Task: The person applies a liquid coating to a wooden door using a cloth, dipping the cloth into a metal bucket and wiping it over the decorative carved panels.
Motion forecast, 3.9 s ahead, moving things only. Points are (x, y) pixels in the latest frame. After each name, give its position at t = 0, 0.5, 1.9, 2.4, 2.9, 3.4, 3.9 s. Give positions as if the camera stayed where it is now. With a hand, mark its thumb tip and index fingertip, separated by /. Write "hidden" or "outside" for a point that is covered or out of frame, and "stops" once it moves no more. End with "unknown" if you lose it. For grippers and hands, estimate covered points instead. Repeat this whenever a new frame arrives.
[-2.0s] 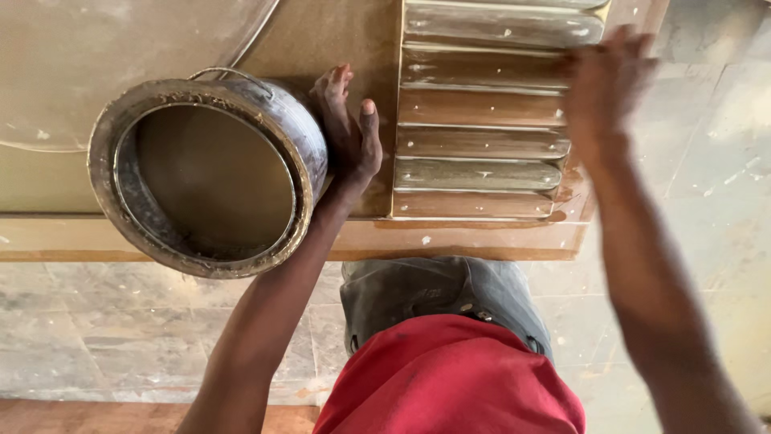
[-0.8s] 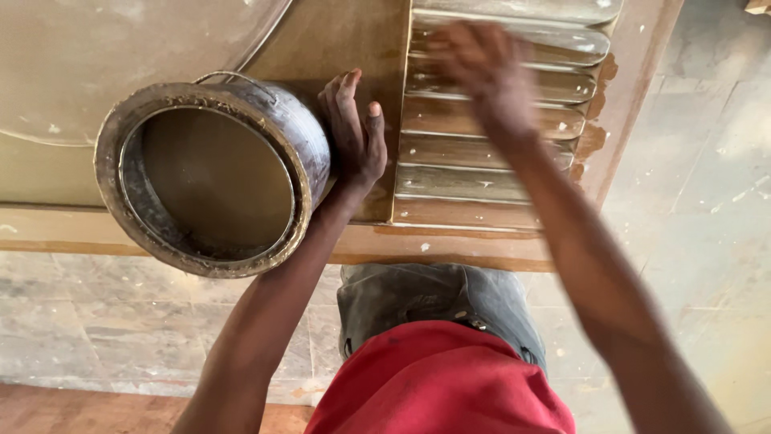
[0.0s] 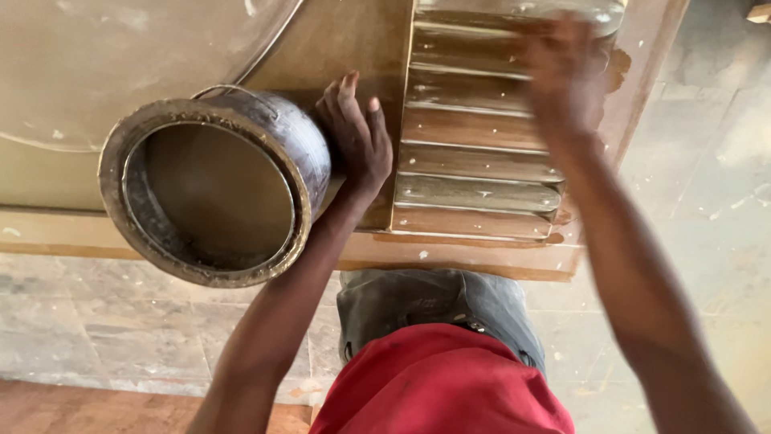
brown stained cloth: (532, 48) hidden (426, 35) (627, 60) (584, 41) (541, 22) (538, 11)
left hand: (373, 97)/(354, 71) (361, 72)/(341, 49) unknown
right hand: (546, 64)/(519, 51) (415, 27)/(413, 19) (465, 43)/(449, 21) (627, 58)/(618, 62) (467, 37)/(444, 7) (522, 46)/(510, 26) (537, 12)/(533, 3)

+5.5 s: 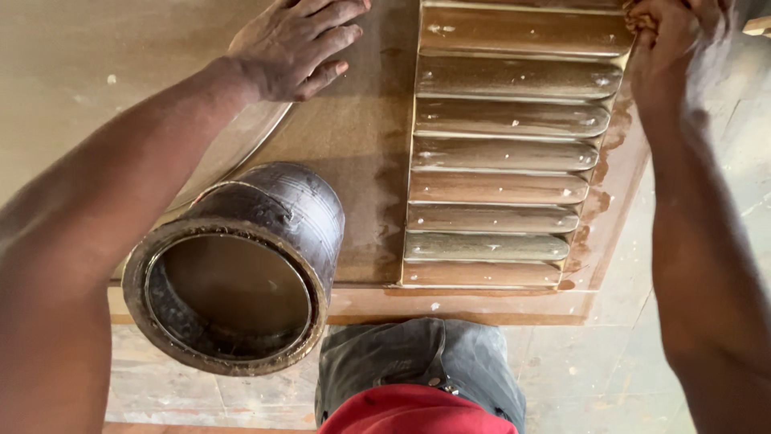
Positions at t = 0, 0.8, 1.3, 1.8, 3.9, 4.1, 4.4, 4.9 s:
brown stained cloth: (642, 18) outside hidden hidden (450, 322) (557, 326) (543, 332) (434, 191)
right hand: (656, 41)/(645, 12) outside unknown

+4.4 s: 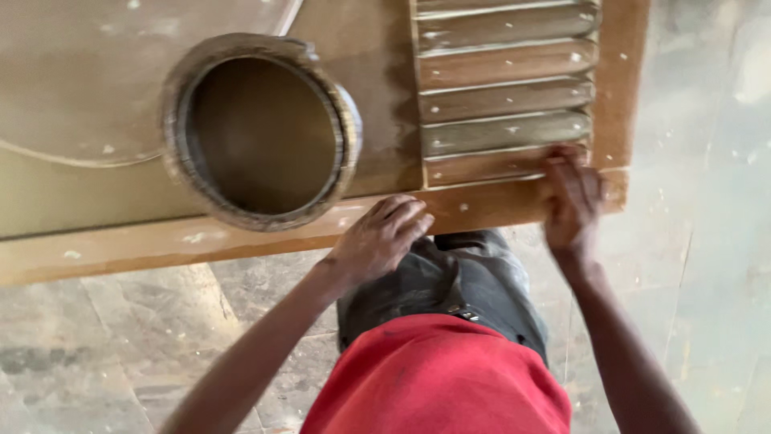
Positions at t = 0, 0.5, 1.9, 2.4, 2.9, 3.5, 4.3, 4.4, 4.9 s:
brown stained cloth: (561, 160) (421, 41) outside outside outside (413, 110) (408, 153) (400, 152) outside
left hand: (414, 239)/(431, 210) (385, 197)/(384, 175) (372, 199)/(373, 183) (369, 200)/(368, 183) (370, 199)/(367, 183) (397, 207)/(393, 192) (377, 181)/(370, 158) (385, 179)/(379, 156) (442, 105)/(433, 75)
right hand: (555, 190)/(545, 163) (434, 58)/(431, 53) outside unknown

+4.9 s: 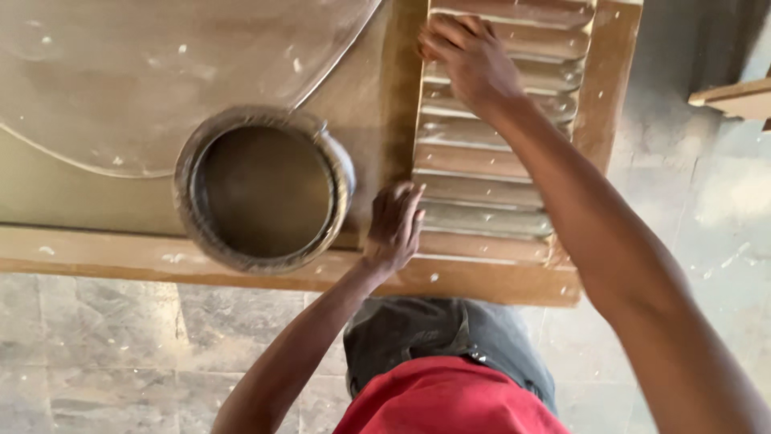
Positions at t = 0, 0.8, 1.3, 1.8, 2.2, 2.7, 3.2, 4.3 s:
metal bucket: (265, 188) (265, 188) (265, 188) (222, 121) (183, 101) (207, 78) (150, 35) outside
brown stained cloth: (431, 45) outside (582, 79) (206, 124) (221, 97) (288, 59) hidden outside
left hand: (421, 210)/(418, 186) (425, 193)/(421, 173) (418, 193)/(412, 177) (182, 183)/(195, 176) (115, 92)/(128, 86) (165, 34)/outside outside outside
right hand: (448, 55)/(423, 41) (669, 18)/outside (632, 65)/(604, 55) (229, 145)/(218, 43) (244, 119)/(220, 83) (289, 71)/(299, 55) (192, 113)/(181, 91) outside

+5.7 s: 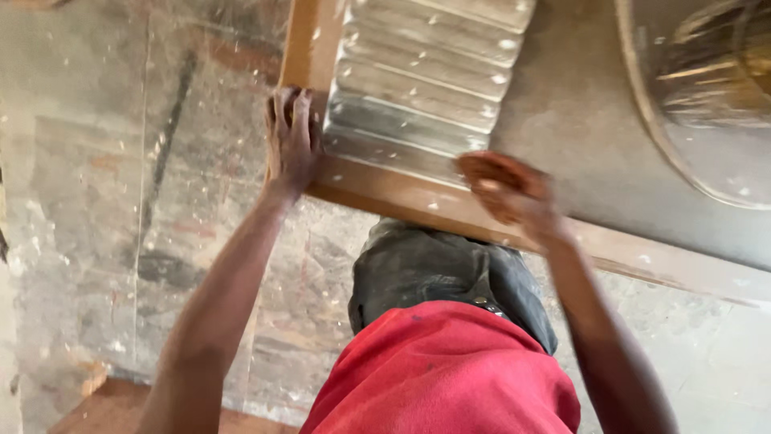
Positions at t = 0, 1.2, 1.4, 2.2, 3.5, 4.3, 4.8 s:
brown stained cloth: (496, 178) (410, 157) (414, 159) (431, 167) (346, 131) (410, 131) (453, 131)
left hand: (312, 114)/(308, 92) (282, 103)/(272, 72) (273, 100)/(266, 74) (279, 102)/(273, 69) (279, 81)/(272, 70) (277, 62)/(279, 51) (275, 56)/(278, 45)
right hand: (486, 187)/(482, 156) (378, 173)/(384, 154) (310, 152)/(322, 137) (443, 201)/(424, 176) (357, 150)/(342, 130) (327, 116)/(312, 97) (438, 140)/(433, 130)

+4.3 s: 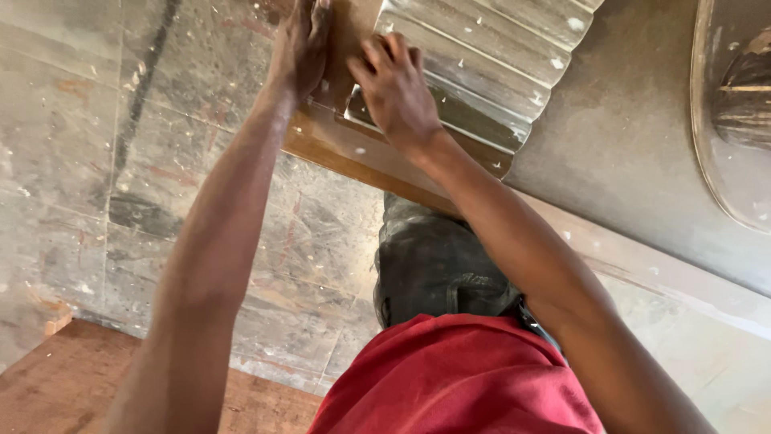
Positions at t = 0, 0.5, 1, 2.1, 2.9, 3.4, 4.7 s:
brown stained cloth: (469, 115) (519, 122) (416, 60) (416, 101) (533, 115) (423, 34) (532, 76)
left hand: (319, 6)/outside (323, 0)/outside outside outside (315, 11)/(320, 17) (320, 12)/(326, 6) outside
right hand: (373, 84)/(357, 57) (499, 130)/(495, 117) (416, 81)/(401, 64) (431, 145)/(401, 116) (522, 131)/(519, 103) (421, 53)/(414, 43) (524, 80)/(513, 61)

